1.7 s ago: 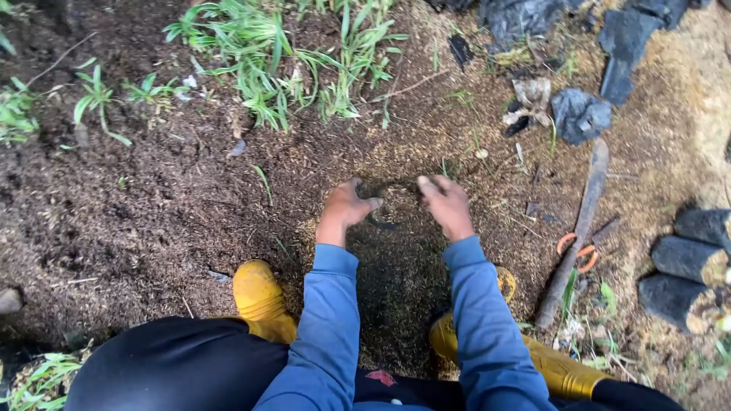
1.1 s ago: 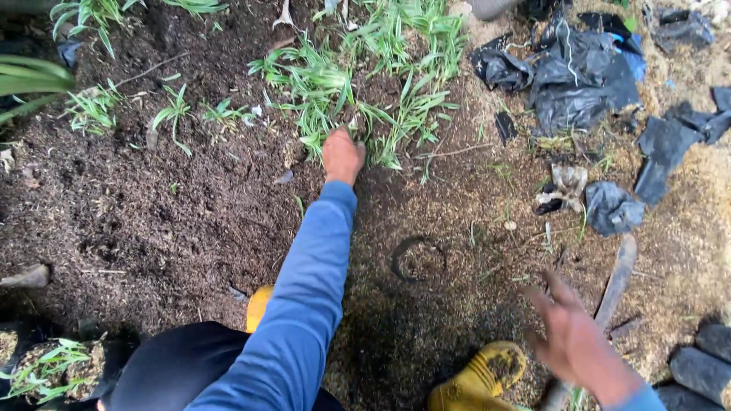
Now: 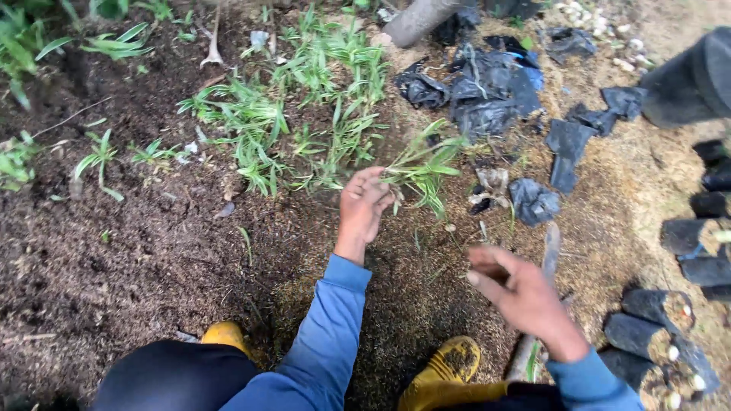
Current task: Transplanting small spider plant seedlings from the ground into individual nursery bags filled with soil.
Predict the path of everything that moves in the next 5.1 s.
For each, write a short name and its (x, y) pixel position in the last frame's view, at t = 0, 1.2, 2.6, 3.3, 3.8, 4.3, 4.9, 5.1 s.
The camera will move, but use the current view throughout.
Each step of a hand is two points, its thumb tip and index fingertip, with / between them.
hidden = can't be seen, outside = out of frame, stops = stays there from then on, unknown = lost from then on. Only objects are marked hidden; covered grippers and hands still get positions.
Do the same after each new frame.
striped spider plant seedling: (420, 169) (605, 224) hidden hidden (523, 201) (541, 210) (541, 210) (535, 205)
left hand: (385, 184)/(381, 169) (392, 199)/(393, 194) (452, 298)/(456, 296) (242, 180)/(232, 169) (263, 175)/(260, 167) (303, 163)/(295, 148) (282, 153)/(277, 152) (322, 184)/(318, 187)
right hand: (472, 279)/(466, 253) (583, 250)/(570, 251) unknown

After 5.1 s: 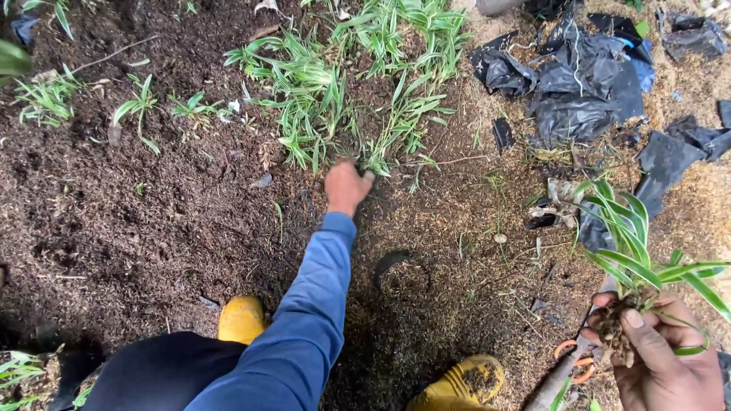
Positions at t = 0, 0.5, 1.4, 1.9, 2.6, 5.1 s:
striped spider plant seedling: (635, 263) (641, 271) (650, 291) (651, 298) (586, 248) hidden
bushy spider plant clump: (306, 75) (306, 75) (306, 75) (306, 75) (306, 75) (356, 40)
tiny spider plant sprout: hidden hidden (382, 158) (380, 165) (455, 170) hidden
left hand: (367, 170)/(362, 173) (354, 159)/(349, 147) (395, 185)/(392, 188) (395, 195)/(393, 183) (432, 202)/(446, 178) (354, 68)/(348, 62)
right hand: (629, 313)/(640, 320) (634, 323)/(650, 317) (645, 340)/(663, 321) (643, 345)/(656, 325) (572, 297)/(563, 275) unknown

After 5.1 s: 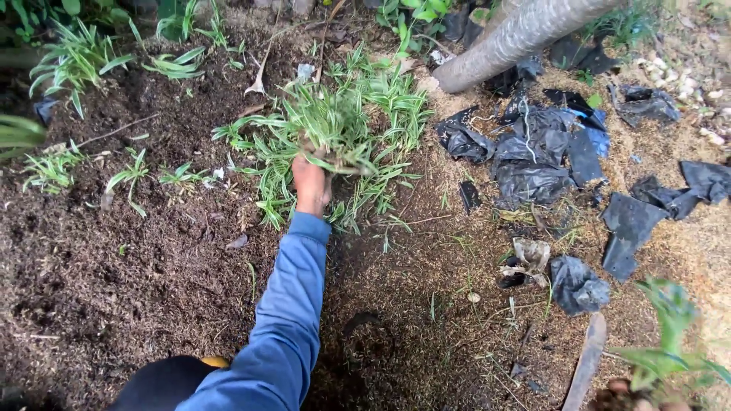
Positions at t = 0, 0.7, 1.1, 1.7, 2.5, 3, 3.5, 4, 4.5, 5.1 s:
striped spider plant seedling: hidden (471, 240) (418, 262) (441, 299) (438, 316) (436, 309) (433, 323) (445, 317) (433, 311) (438, 336)
bushy spider plant clump: (326, 126) (328, 148) (374, 232) (406, 290) (400, 307) (388, 298) (373, 309) (370, 305) (367, 304) (383, 316)
left hand: (322, 150)/(318, 143) (329, 175)/(330, 175) (364, 255)/(371, 248) (394, 318)/(392, 300) (395, 331)/(398, 315) (378, 324)/(383, 310) (382, 325)/(385, 332) (394, 325)/(397, 309) (393, 323)/(384, 308) (382, 332)/(372, 308)

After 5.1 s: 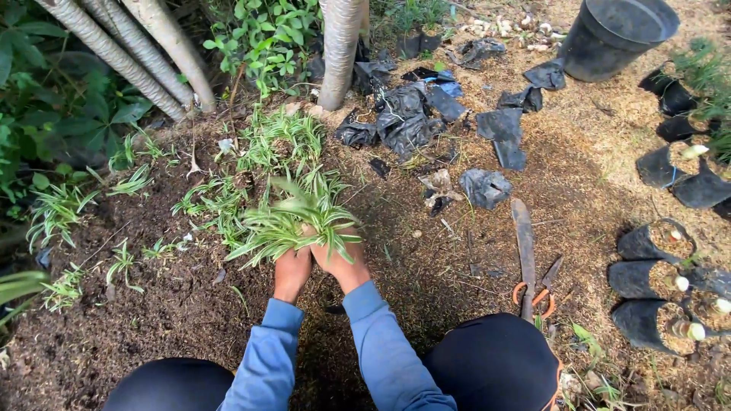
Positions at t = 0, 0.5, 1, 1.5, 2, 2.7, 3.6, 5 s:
striped spider plant seedling: (327, 224) (333, 224) (338, 224) (343, 227) (348, 235) (352, 239) (428, 242) (306, 225)
bushy spider plant clump: (286, 226) (281, 228) (285, 228) (279, 226) (285, 232) (275, 249) (254, 248) (241, 230)
left hand: (309, 252)/(305, 248) (304, 244)/(310, 247) (306, 243)/(316, 251) (304, 238)/(316, 250) (304, 240)/(304, 235) (311, 243)/(312, 238) (285, 247)/(286, 244) (308, 264)/(308, 254)
right hand: (303, 229)/(314, 224) (304, 230)/(315, 235) (304, 226)/(317, 236) (303, 233)/(313, 239) (307, 234)/(312, 254) (313, 239)/(312, 245) (397, 212)/(387, 219) (310, 259)/(315, 247)

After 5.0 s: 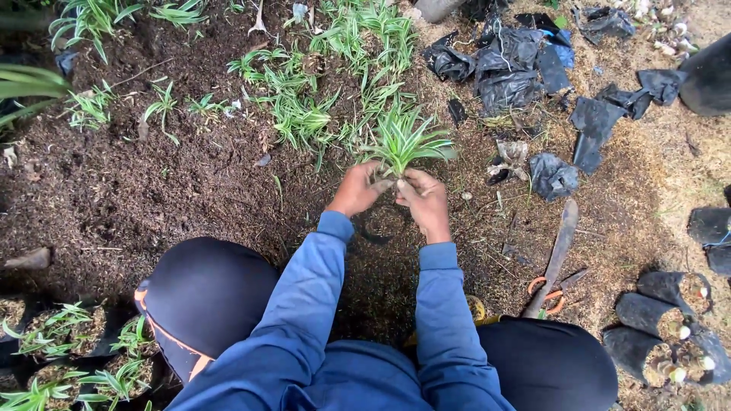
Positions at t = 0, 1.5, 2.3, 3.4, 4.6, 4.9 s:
black nursery bag with soil: (380, 225) (380, 225) (380, 225) (382, 230) (434, 206) (448, 185)
striped spider plant seedling: (403, 145) (413, 200) (394, 205) (398, 202) (442, 196) (472, 180)
left hand: (386, 185)/(388, 174) (381, 241)/(377, 230) (370, 236)/(370, 237) (373, 214)/(364, 217) (435, 169)/(439, 182) (439, 155)/(448, 162)
right hand: (399, 182)/(404, 171) (397, 229)/(404, 223) (391, 233)/(402, 233) (390, 214)/(397, 222) (444, 203)/(453, 200) (477, 165)/(468, 161)

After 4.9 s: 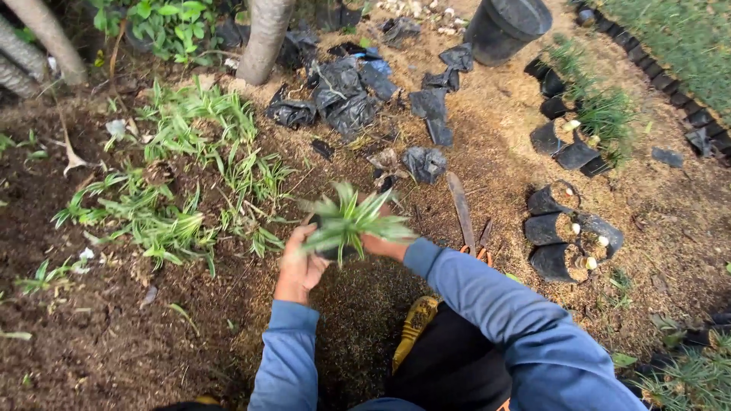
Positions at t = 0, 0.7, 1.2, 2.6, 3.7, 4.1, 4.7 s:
black nursery bag with soil: (331, 242) (350, 260) (354, 249) (355, 262) (345, 258) (350, 261) (351, 250)
striped spider plant seedling: (351, 224) (362, 232) (354, 219) (370, 228) (356, 218) (361, 230) (364, 209)
left hand: (311, 216)/(325, 215) (330, 221)/(351, 229) (335, 216)/(353, 220) (328, 221)/(354, 224) (327, 229)/(339, 248) (329, 232)/(354, 232) (321, 218)/(354, 241)
right hand: (345, 213)/(335, 214) (357, 227)/(352, 227) (367, 229)/(356, 223) (352, 244)/(350, 228) (371, 259)/(373, 258) (389, 255)/(381, 241) (374, 251)/(376, 247)

